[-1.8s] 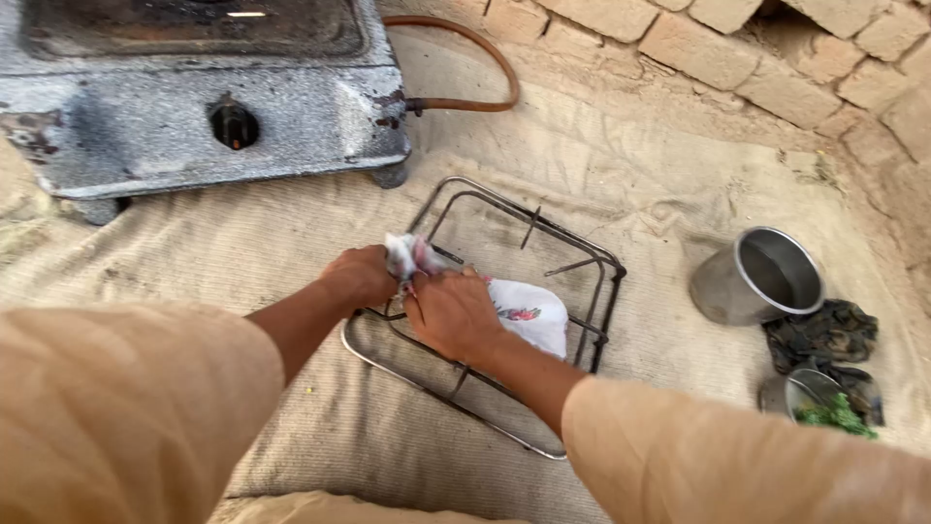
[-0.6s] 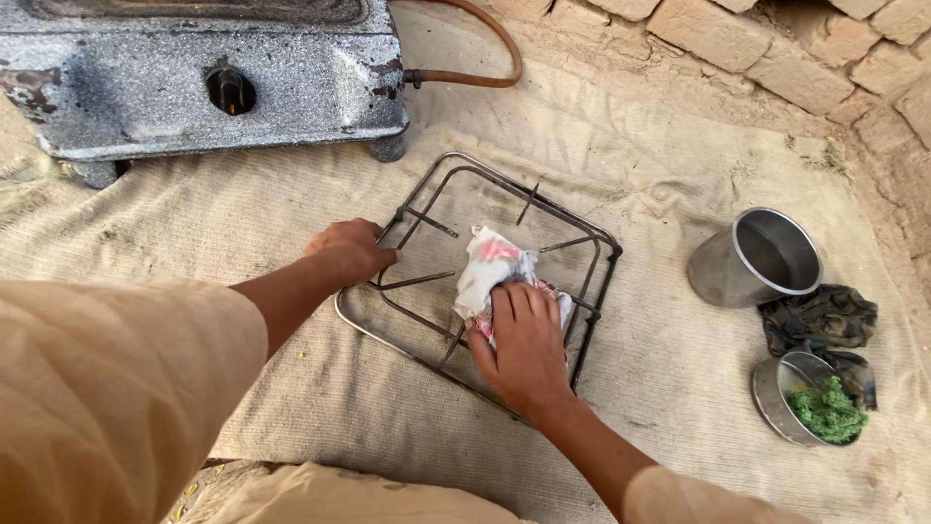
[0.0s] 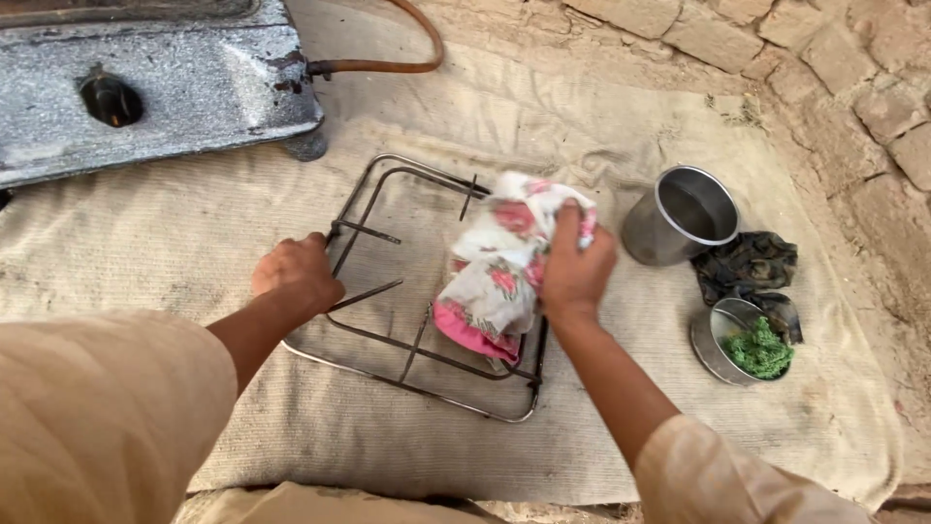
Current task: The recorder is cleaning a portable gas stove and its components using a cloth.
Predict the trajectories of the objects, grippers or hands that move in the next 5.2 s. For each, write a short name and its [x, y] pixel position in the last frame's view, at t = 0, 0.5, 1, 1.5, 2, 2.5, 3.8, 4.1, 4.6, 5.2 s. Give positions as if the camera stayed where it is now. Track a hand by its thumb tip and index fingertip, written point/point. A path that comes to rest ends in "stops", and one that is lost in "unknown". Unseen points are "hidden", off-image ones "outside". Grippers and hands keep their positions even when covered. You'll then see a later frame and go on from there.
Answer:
square metal stove grate: [429, 284] [452, 293] [432, 255] [450, 232] [497, 201] [503, 130] [507, 116] [507, 117] [518, 115] [521, 113]
white cloth with pink flowers: [509, 262] [482, 186] [606, 336] [556, 362] stops
left hand: [329, 288]/[315, 254] [360, 275]/[344, 237] [326, 260]/[306, 229] [348, 244]/[324, 218] [399, 207]/[375, 188] [422, 115]/[410, 122] [446, 115]/[422, 115] [454, 122]/[426, 116] [466, 127]/[442, 115] [474, 156]/[461, 131]
right hand: [572, 208]/[556, 236] [560, 45]/[535, 103] [666, 273]/[660, 297] [598, 275]/[627, 276] [575, 255]/[585, 278] [568, 176]/[578, 197] [564, 150]/[584, 162] [569, 172]/[580, 187] [576, 169]/[588, 179] [584, 167]/[600, 174]

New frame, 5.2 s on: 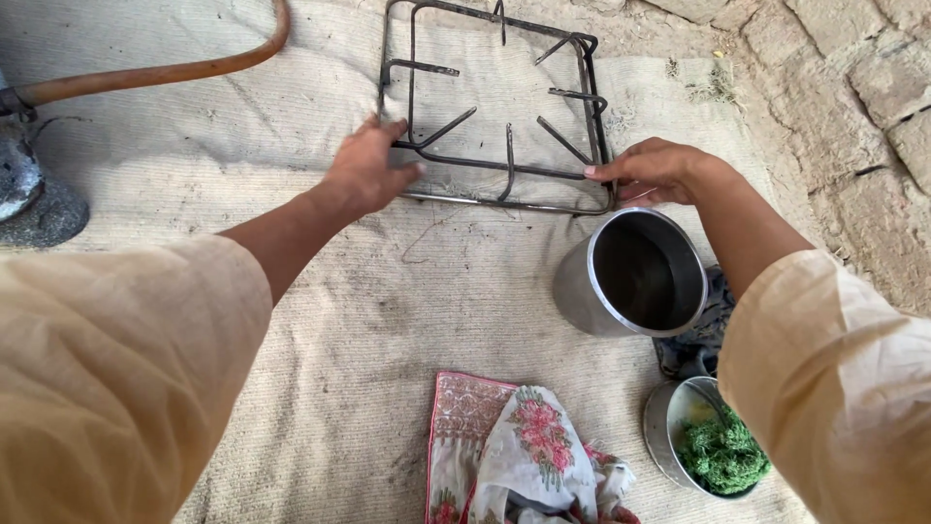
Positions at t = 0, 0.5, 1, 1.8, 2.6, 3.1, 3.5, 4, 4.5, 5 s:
square metal stove grate: [498, 102] [523, 99] [533, 101] [562, 129] [591, 112] stops
speckled gray portable gas stove: [20, 172] [20, 172] [20, 172] [20, 172] [20, 172] [20, 172] hidden hidden hidden outside
left hand: [426, 172]/[403, 123] [439, 133]/[432, 122] [453, 124]/[454, 115] [489, 175]/[485, 165] [207, 225]/[216, 211] outside outside outside outside outside
right hand: [585, 177]/[603, 179] [605, 174]/[614, 158] [623, 164]/[628, 153] [651, 190]/[650, 178] [453, 155]/[442, 144] [82, 275]/[96, 274] [115, 82]/[168, 120] outside/[22, 68] [44, 26]/[57, 58] [227, 63]/[192, 54]

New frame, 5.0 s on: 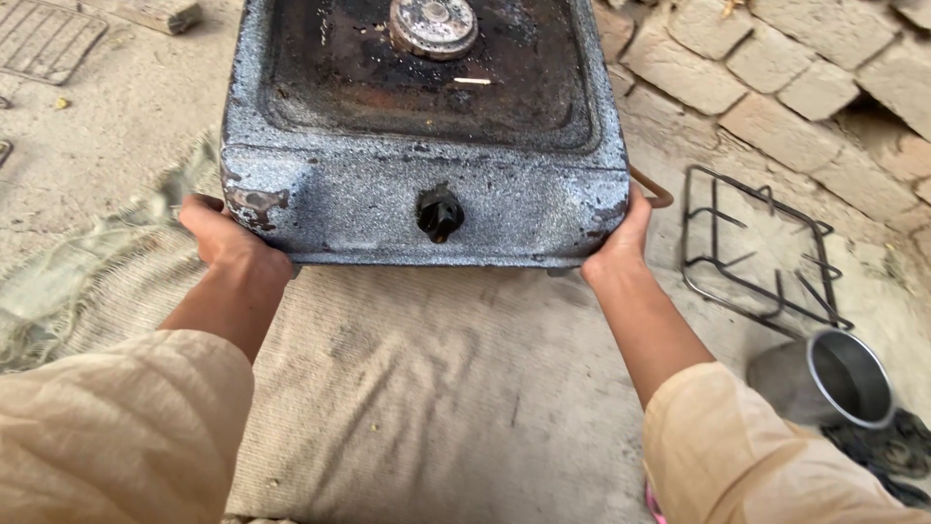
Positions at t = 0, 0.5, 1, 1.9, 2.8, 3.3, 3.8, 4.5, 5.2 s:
speckled gray portable gas stove: [429, 87] [501, 169] [493, 185] [502, 192] [493, 210] [484, 223] [487, 237] [489, 246] [474, 262]
left hand: [213, 193]/[243, 199] [298, 291]/[314, 294] [304, 291]/[321, 295] [347, 219]/[381, 228] [408, 330]/[432, 330] [357, 328]/[378, 349] [262, 265]/[295, 277] [255, 246]/[294, 245] [291, 222]/[291, 232]
right hand: [633, 177]/[594, 169] [695, 256]/[651, 249] [680, 264]/[638, 258] [658, 346]/[610, 346] [718, 268]/[675, 279] [694, 268]/[663, 278] [677, 330]/[635, 325] [695, 314]/[654, 314] [700, 401]/[703, 405]

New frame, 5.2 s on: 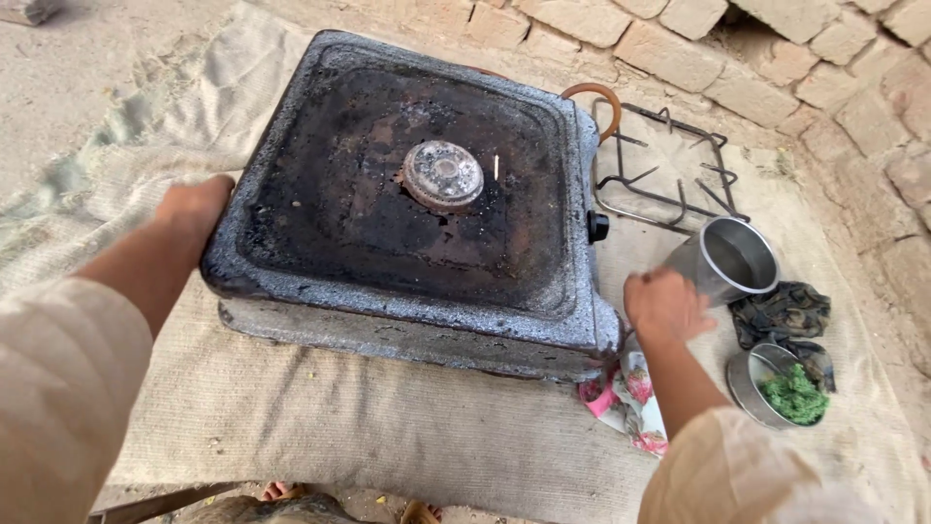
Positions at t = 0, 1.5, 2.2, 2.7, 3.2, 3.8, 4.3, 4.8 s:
white cloth with pink flowers: [628, 396] [648, 321] [656, 197] [682, 163] [718, 160] [734, 184] stops
speckled gray portable gas stove: [419, 204] [403, 168] stops
dark dirty rag: [783, 320] [783, 320] [783, 320] [783, 320] [783, 320] [798, 305] [930, 300] [857, 280]
left hand: [226, 190]/[228, 202] [686, 252]/[643, 277] [615, 153]/[624, 168] [640, 147]/[621, 158] [645, 165]/[638, 170] [632, 190]/[632, 197] [670, 221]/[669, 237] [678, 209]/[700, 248]
right hand: [633, 283]/[637, 287] [689, 266]/[677, 272] [676, 165]/[658, 171] [708, 154]/[702, 149] [768, 161]/[730, 179] [747, 288]/[755, 295] [870, 241]/outside [749, 191]/[733, 184]

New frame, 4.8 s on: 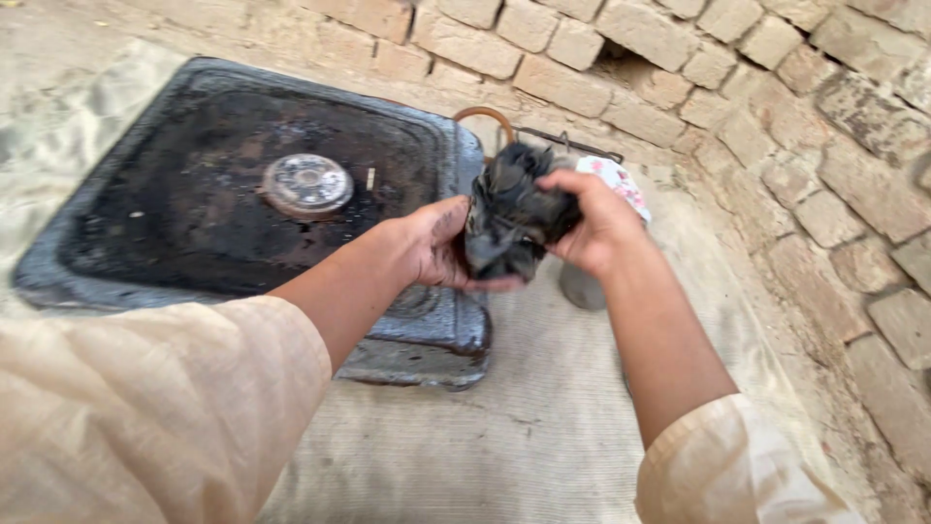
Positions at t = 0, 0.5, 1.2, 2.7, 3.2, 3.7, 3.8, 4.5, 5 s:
dark dirty rag: [516, 211] [355, 222] [247, 241] outside outside outside outside outside [32, 67]
left hand: [497, 202]/[522, 235] [403, 181]/[419, 206] [297, 182]/[314, 185] [158, 180]/[160, 184] outside outside/[48, 134] outside/[54, 135] [38, 108]/[60, 153] [115, 135]/[99, 160]
right hand: [545, 180]/[540, 178] [391, 214]/[427, 184] [351, 278]/[378, 230] [272, 285]/[342, 249] [106, 230]/[179, 212] [40, 184]/[77, 144] [7, 281]/[44, 226] [108, 161]/[105, 119] [156, 131]/[158, 95]

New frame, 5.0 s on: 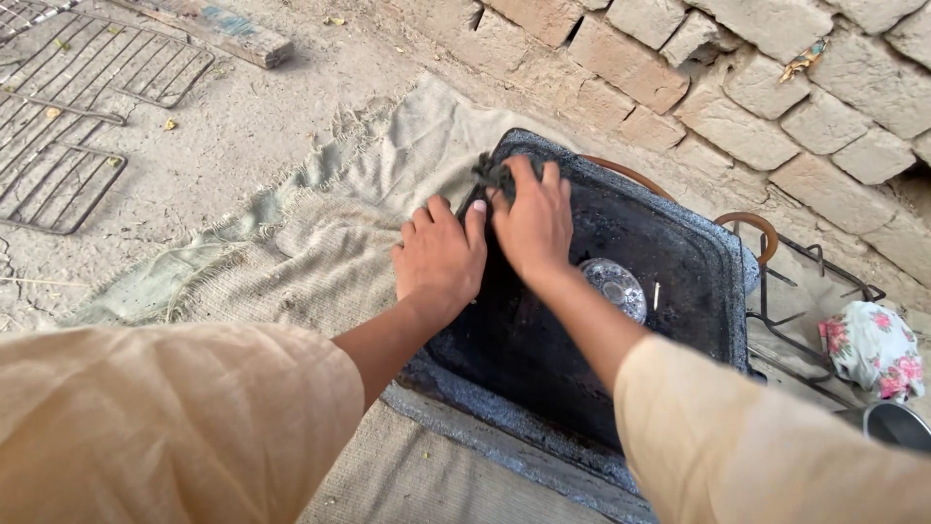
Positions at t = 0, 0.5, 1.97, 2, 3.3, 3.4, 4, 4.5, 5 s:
dark dirty rag: [502, 175] [530, 143] [609, 166] [653, 172] [537, 176] [531, 195] [492, 210] [512, 269] [663, 289]
left hand: [480, 207]/[441, 213] [490, 214]/[473, 189] [488, 215]/[468, 192] [488, 214]/[467, 191] [473, 188]/[429, 191] [471, 186]/[429, 191] [440, 179]/[414, 196] [489, 210]/[469, 208] [491, 214]/[471, 220]
right hand: [491, 195]/[504, 162] [525, 160]/[534, 131] [609, 174]/[631, 161] [637, 183]/[663, 175] [521, 194]/[540, 167] [529, 210]/[542, 187] [491, 230]/[507, 191] [510, 292]/[513, 242] [669, 300]/[676, 268]

